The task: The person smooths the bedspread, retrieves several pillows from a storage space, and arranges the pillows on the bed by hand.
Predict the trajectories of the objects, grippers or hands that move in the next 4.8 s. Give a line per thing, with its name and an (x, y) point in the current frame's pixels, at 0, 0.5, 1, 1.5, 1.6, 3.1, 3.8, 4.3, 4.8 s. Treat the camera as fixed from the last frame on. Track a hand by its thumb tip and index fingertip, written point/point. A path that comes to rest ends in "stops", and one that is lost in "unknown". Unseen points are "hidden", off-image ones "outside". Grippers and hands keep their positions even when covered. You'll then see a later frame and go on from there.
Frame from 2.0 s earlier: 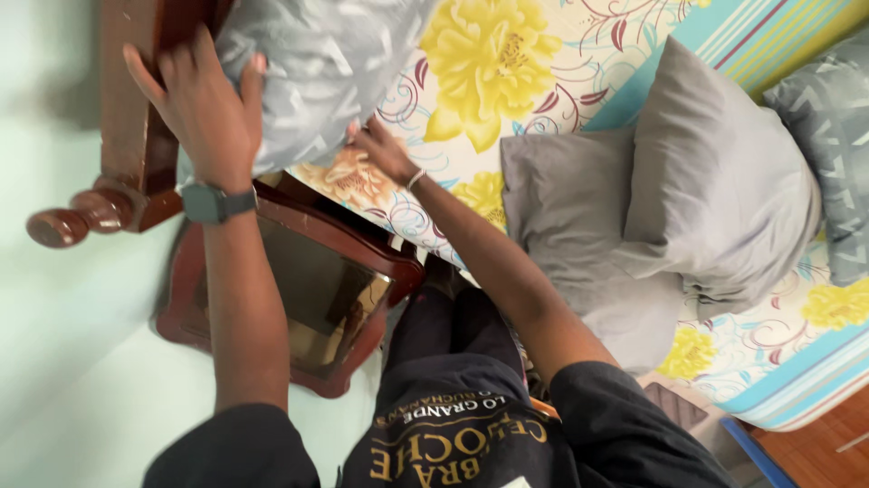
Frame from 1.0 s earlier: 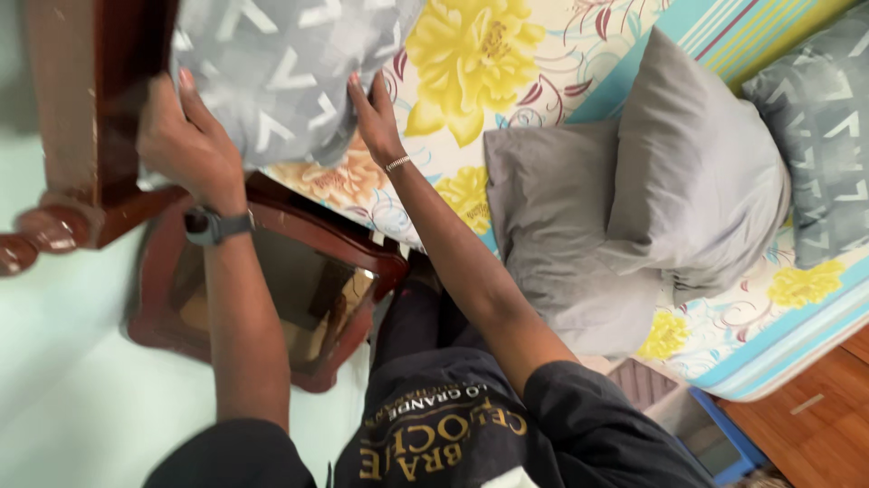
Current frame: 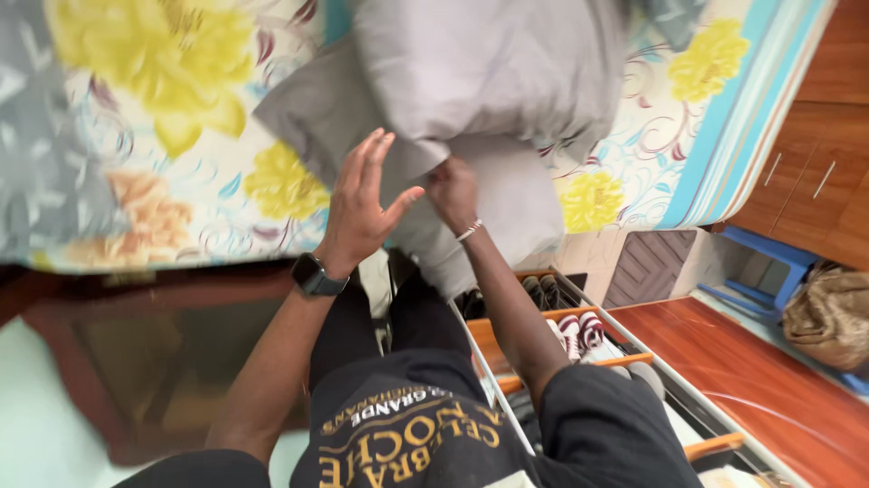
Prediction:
gray pillow with white chevron pattern: (672, 16) (672, 16) (672, 16) outside outside (325, 51) (418, 109) (394, 101) (397, 90)
plain gray pillow: (441, 197) (426, 203) (436, 202) (457, 211) (456, 209) (668, 60) (684, 52) stops
left hand: (415, 186)/(382, 131) (452, 89)/(471, 24) (499, 41)/(473, 29) outside outside (359, 181)/(365, 184) (273, 187)/(285, 196) (334, 135)/(340, 133) (399, 141)/(353, 96)
right hand: (430, 178)/(437, 177) (452, 144)/(452, 140) (442, 126)/(447, 129) (448, 116)/(450, 120) (447, 116)/(449, 120) outside (575, 138)/(567, 145) (439, 148)/(444, 142) (383, 166)/(397, 165)

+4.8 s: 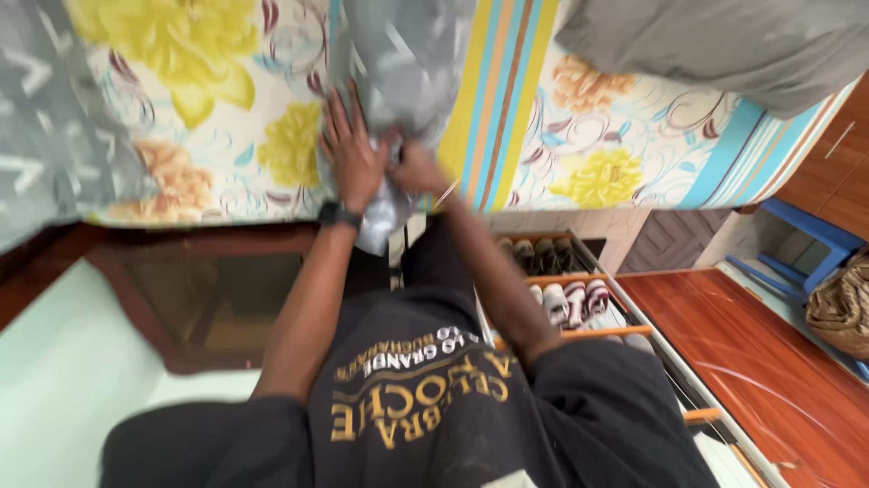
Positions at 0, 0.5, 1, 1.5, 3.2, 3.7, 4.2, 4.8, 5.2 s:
gray pillow with white chevron pattern: (394, 88) (393, 124) (391, 93) (416, 67) (280, 71) (396, 102) (403, 106) (385, 91) (390, 100)
left hand: (398, 137)/(352, 92) (411, 222)/(396, 200) (397, 210)/(387, 197) (416, 216)/(411, 210) (219, 105)/(212, 116) (329, 149)/(330, 139) (238, 80)/(245, 85) (295, 44)/(305, 46) (369, 62)/(371, 58)
right hand: (382, 160)/(398, 156) (408, 85)/(406, 84) (428, 127)/(414, 126) (433, 114)/(413, 128) (357, 120)/(356, 111) (440, 173)/(437, 165) (569, 119)/(567, 118) (423, 53)/(431, 65) (414, 61)/(419, 59)

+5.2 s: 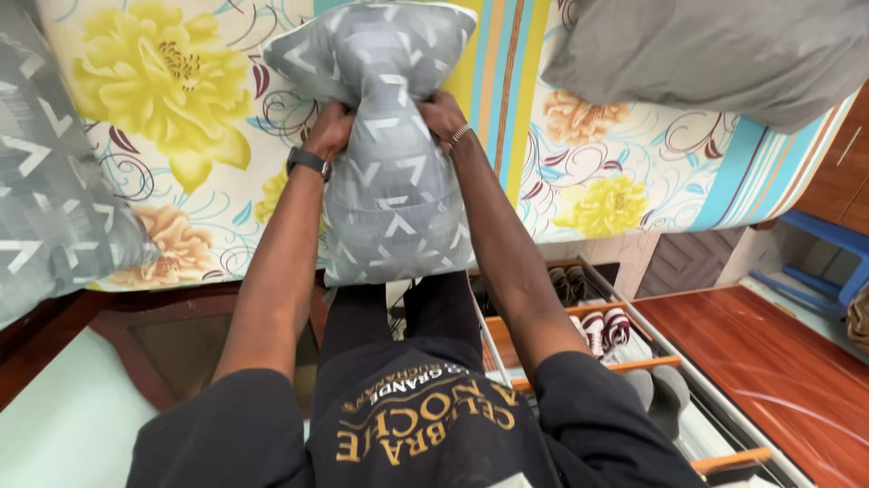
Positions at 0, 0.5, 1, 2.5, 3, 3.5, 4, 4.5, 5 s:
gray pillow with white chevron pattern: (384, 136) (383, 139) (376, 135) (385, 161) (397, 167) (397, 167) (413, 179) (424, 200) (429, 186)
left hand: (360, 100)/(363, 95) (311, 104)/(303, 108) (328, 142)/(347, 144) (251, 164)/(253, 161) (326, 202)/(331, 187) (340, 212)/(338, 212) (291, 207)/(292, 205) (365, 202)/(354, 192) (203, 179)/(226, 190)
right hand: (406, 97)/(411, 93) (482, 114)/(485, 111) (401, 163)/(399, 153) (501, 183)/(497, 175) (471, 213)/(472, 213) (458, 219)/(464, 218) (541, 219)/(544, 216) (415, 327)/(430, 289) (615, 204)/(612, 205)

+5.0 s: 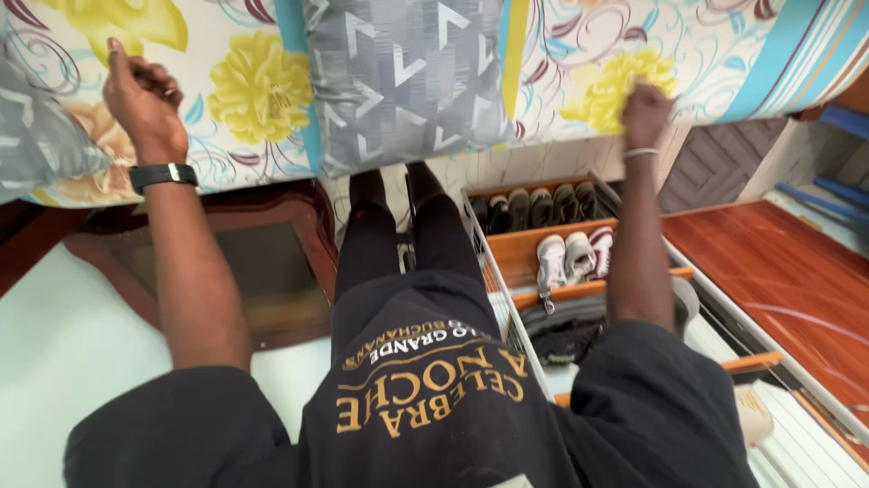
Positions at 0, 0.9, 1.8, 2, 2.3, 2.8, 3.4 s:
gray pillow with white chevron pattern: (407, 68) (398, 47) (387, 54) (398, 53) (390, 38) (406, 29) outside
left hand: (124, 55)/(157, 72) (362, 79)/(365, 77) (280, 87)/(282, 99) (339, 112)/(339, 109) (319, 85)/(322, 90) (194, 42)/(205, 44) outside
right hand: (631, 80)/(627, 83) (428, 76)/(427, 61) (514, 119)/(517, 117) (440, 150)/(435, 132) (450, 131)/(453, 134) (617, 114)/(618, 111) outside

